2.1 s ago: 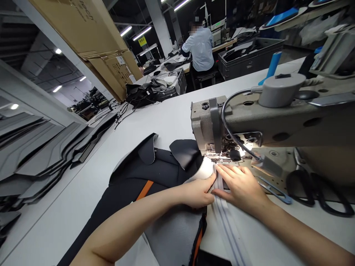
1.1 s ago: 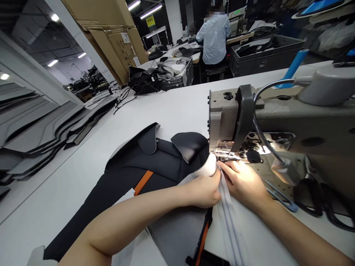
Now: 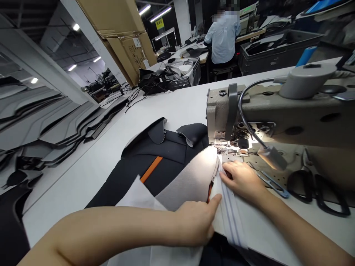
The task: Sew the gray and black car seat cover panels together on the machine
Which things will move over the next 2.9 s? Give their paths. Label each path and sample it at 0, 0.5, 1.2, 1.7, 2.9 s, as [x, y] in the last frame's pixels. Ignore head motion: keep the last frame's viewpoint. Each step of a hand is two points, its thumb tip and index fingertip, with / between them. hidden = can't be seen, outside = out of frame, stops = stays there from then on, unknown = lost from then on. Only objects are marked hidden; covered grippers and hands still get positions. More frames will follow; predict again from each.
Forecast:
gray and black car seat cover: [164, 188] [161, 195] [167, 187] [167, 176] [169, 166]
white striped fabric strip: [230, 211] [231, 215] [230, 207] [229, 205] [230, 201]
left hand: [207, 230]/[216, 193] [197, 228]/[208, 186] [218, 199]/[218, 182] [219, 182]/[223, 171] [218, 160]/[214, 159]
right hand: [221, 171]/[229, 178] [220, 173]/[229, 180] [226, 165]/[223, 159] [223, 165]/[221, 158] [224, 163]/[218, 156]

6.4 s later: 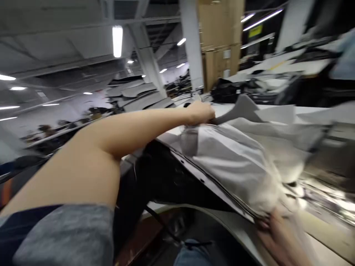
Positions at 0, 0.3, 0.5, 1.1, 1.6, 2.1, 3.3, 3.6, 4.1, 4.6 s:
gray and black car seat cover: [222, 166] [233, 163] [228, 166] [223, 159] [221, 169] [225, 169] [229, 169] [230, 168] [226, 172] [228, 167]
white striped fabric strip: [302, 225] [302, 225] [302, 225] [302, 225] [304, 257] [302, 251] [296, 244] [303, 247] [308, 254] [318, 249]
left hand: [210, 125]/[210, 125] [237, 133]/[234, 131] [228, 138]/[227, 135] [270, 209]/[287, 197] [270, 210]/[298, 201] [283, 210]/[300, 195] [293, 203]/[296, 198] [292, 212]/[288, 200] [291, 211]/[293, 205] [297, 198]/[291, 199]

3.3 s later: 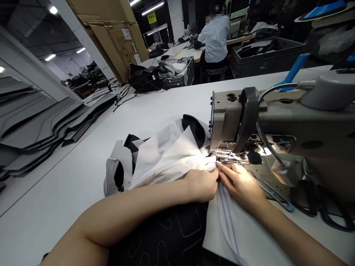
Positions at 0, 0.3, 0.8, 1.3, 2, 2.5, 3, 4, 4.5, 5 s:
gray and black car seat cover: [164, 179] [163, 179] [162, 185] [163, 176] [162, 173] [161, 171] [165, 176] [168, 173] [168, 172] [166, 174]
white striped fabric strip: [230, 218] [234, 219] [237, 220] [240, 212] [224, 189] [240, 221] [232, 216] hidden hidden hidden
left hand: [217, 183]/[217, 172] [219, 198]/[213, 180] [218, 195]/[217, 181] [218, 176]/[215, 176] [209, 200]/[206, 181] [204, 190]/[210, 177] [212, 184]/[221, 184] [222, 181]/[217, 179] [222, 193]/[216, 180] [217, 194]/[216, 181]
right hand: [222, 173]/[219, 166] [222, 183]/[234, 191] [224, 175]/[219, 170] [230, 171]/[223, 167] [224, 215]/[212, 217] [229, 175]/[221, 172] [223, 174]/[217, 168] unknown

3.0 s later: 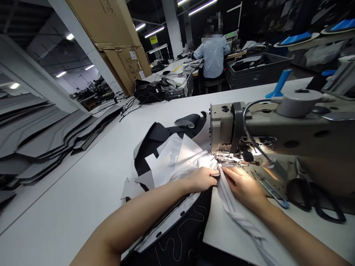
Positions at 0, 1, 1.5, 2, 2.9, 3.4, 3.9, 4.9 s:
gray and black car seat cover: [172, 177] [175, 174] [175, 173] [173, 176] [175, 176] [176, 169] [177, 173] [179, 180]
white striped fabric strip: [236, 214] hidden hidden hidden [231, 213] [239, 226] [245, 221] [248, 221]
left hand: [215, 184]/[224, 184] [224, 180]/[219, 179] [224, 189]/[218, 180] [220, 192]/[218, 181] [220, 184]/[222, 179] [202, 199]/[210, 195] [218, 181]/[215, 181] [217, 178]/[216, 175]

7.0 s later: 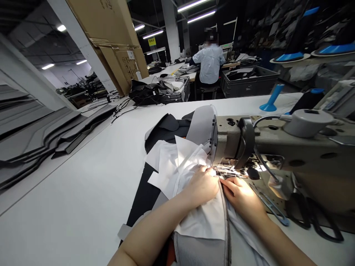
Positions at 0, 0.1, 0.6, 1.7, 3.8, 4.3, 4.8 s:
gray and black car seat cover: [177, 183] [177, 183] [179, 186] [165, 192] hidden hidden [162, 202]
white striped fabric strip: [244, 235] [243, 236] [251, 256] [243, 255] hidden hidden [213, 225]
blue thread snips: [274, 209] [274, 209] [274, 209] [269, 203] hidden hidden hidden
left hand: [215, 184]/[214, 189] [215, 184]/[214, 189] [215, 182]/[214, 187] [206, 195]/[207, 196] unknown
right hand: [225, 185]/[219, 181] [225, 185]/[219, 181] [226, 196]/[226, 187] [279, 216]/[273, 202] unknown

